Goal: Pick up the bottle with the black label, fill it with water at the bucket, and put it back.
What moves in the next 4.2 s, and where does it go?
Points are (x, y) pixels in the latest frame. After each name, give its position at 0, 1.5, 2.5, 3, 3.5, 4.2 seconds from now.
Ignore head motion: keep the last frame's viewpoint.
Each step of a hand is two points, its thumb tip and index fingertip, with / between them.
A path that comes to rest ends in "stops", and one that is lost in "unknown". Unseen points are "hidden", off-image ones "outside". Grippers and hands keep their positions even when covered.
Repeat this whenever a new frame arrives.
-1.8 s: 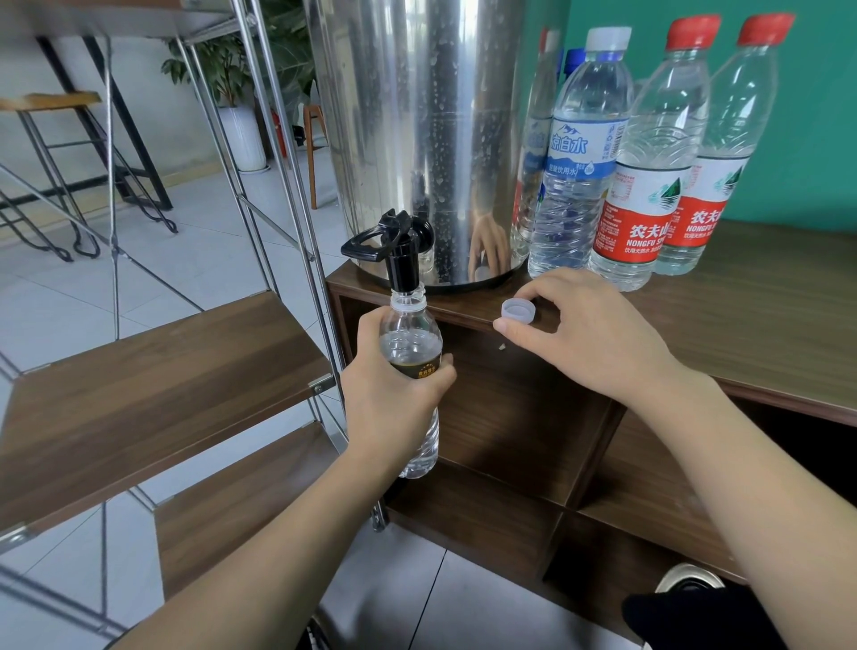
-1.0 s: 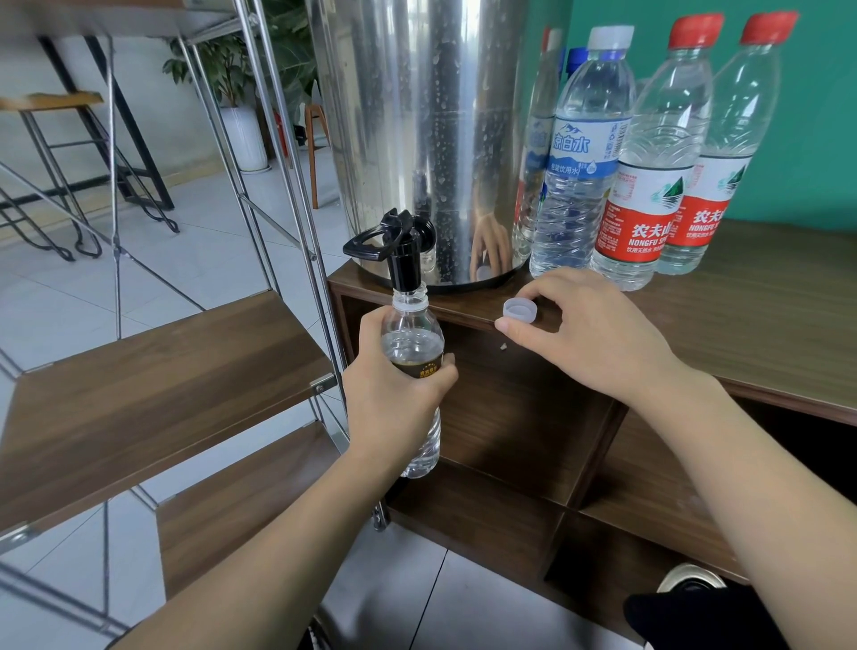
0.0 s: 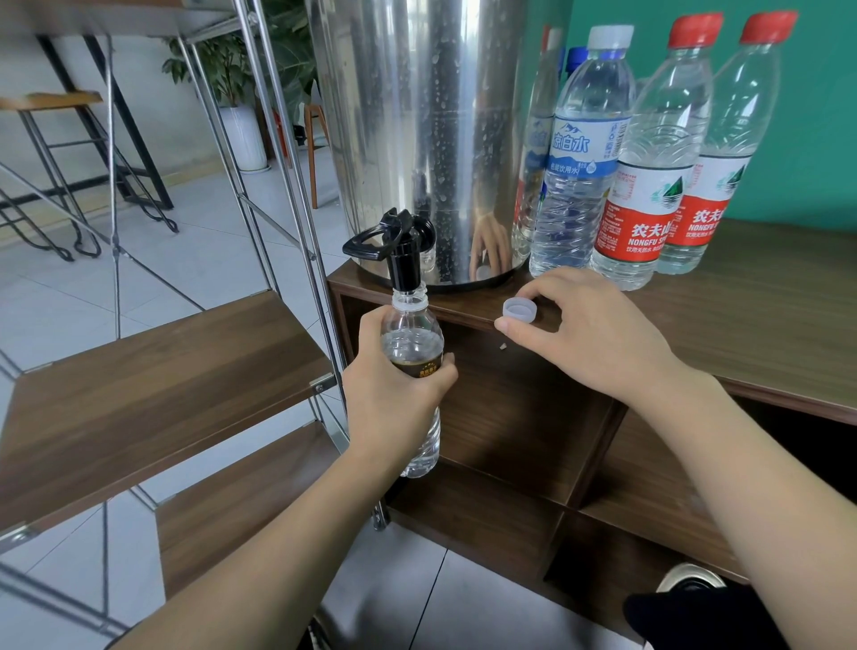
black tap lever: (371, 243) (376, 245) (373, 239) (373, 235) (377, 218) (397, 183)
right hand: (502, 317)/(515, 307) (361, 254)/(375, 234) (360, 240)/(377, 238) (360, 236)/(374, 237) (366, 209)/(393, 218) (413, 184)/(410, 189)

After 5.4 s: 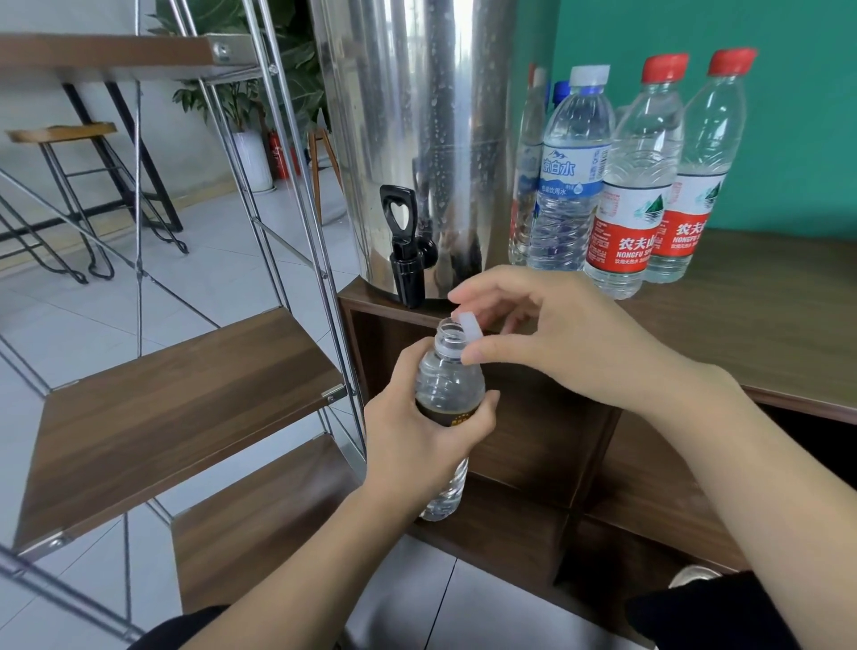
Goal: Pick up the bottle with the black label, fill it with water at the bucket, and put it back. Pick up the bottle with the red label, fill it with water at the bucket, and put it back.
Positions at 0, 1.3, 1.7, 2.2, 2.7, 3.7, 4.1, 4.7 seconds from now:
clear water bottle with black label: (447, 418) (513, 469) (552, 459) (631, 380) (726, 232) (716, 194) stops
white bottle cap: (470, 328) (560, 375) (594, 352) (684, 251) (799, 80) (769, 62) stops
left hand: (495, 393)/(449, 340) (577, 464)/(553, 394) (620, 474)/(567, 367) (706, 410)/(656, 336) (814, 246)/(760, 195) (652, 331)/(611, 327) (680, 339)/(638, 331) (782, 365)/(736, 345)
right hand: (463, 357)/(453, 307) (535, 383)/(590, 386) (548, 356)/(641, 363) (793, 241)/(841, 307) (828, 364)/(823, 350) (686, 296)/(693, 287) (719, 299)/(734, 284) outside

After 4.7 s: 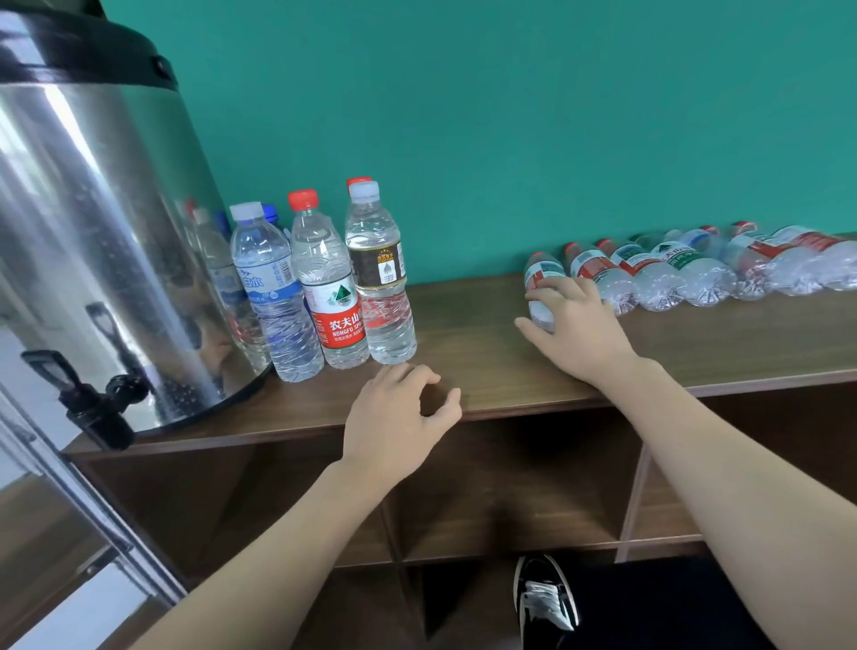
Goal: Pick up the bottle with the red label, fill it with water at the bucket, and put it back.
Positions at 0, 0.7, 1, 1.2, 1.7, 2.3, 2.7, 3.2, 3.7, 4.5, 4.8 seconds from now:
clear water bottle with red label: (546, 285) (453, 346) (418, 384) (361, 417) (212, 508) (173, 565) (169, 562) (158, 587) (192, 540) (177, 532) (178, 530)
red bottle cap: (538, 257) (506, 306) (501, 333) (463, 346) (281, 408) (268, 427) (245, 441) (219, 448) (262, 408) (237, 418) (237, 418)
left hand: (452, 390)/(432, 381) (459, 388)/(426, 337) (394, 440)/(372, 381) (339, 477)/(305, 415) (240, 518)/(198, 457) (189, 545)/(209, 510) (215, 547)/(198, 507) (181, 561)/(200, 526) (221, 517)/(180, 492) (197, 487)/(152, 474) (194, 484)/(150, 474)
right hand: (520, 322)/(532, 299) (503, 331)/(502, 315) (475, 324)/(487, 304) (426, 330)/(443, 369) (206, 413)/(245, 432) (210, 426)/(256, 448) (187, 445)/(226, 465) (218, 457)/(181, 446) (253, 421)/(263, 402) (21, 367)/(39, 356) (21, 369)/(43, 365)

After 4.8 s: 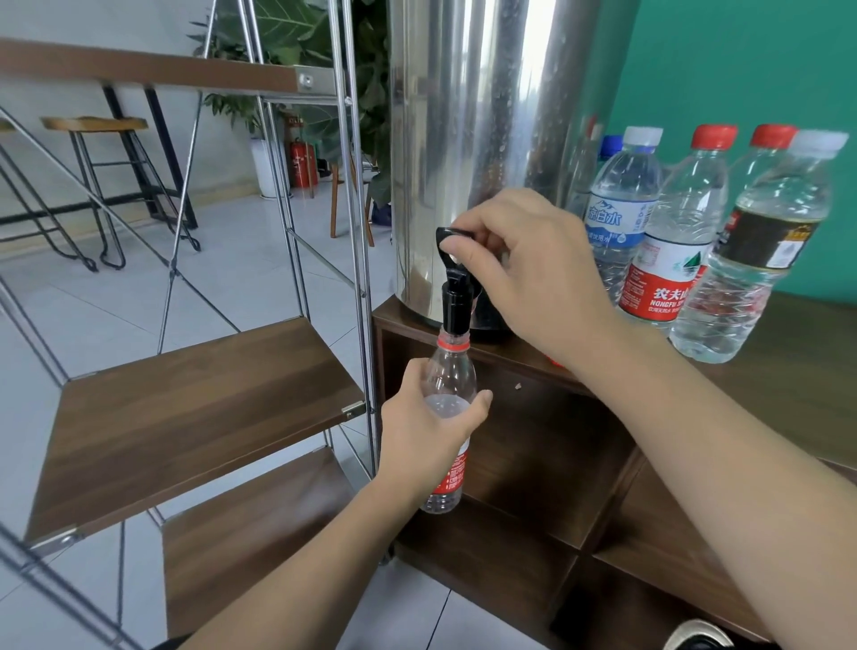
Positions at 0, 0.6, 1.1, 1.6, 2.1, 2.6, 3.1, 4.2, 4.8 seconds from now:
black tap lever: (454, 249) (436, 292) stops
right hand: (451, 236)/(457, 238) (523, 322)/(523, 302) (548, 357)/(559, 342) (549, 355)/(557, 351) (547, 354)/(557, 350) (547, 354)/(557, 350) (546, 353)/(556, 351) stops

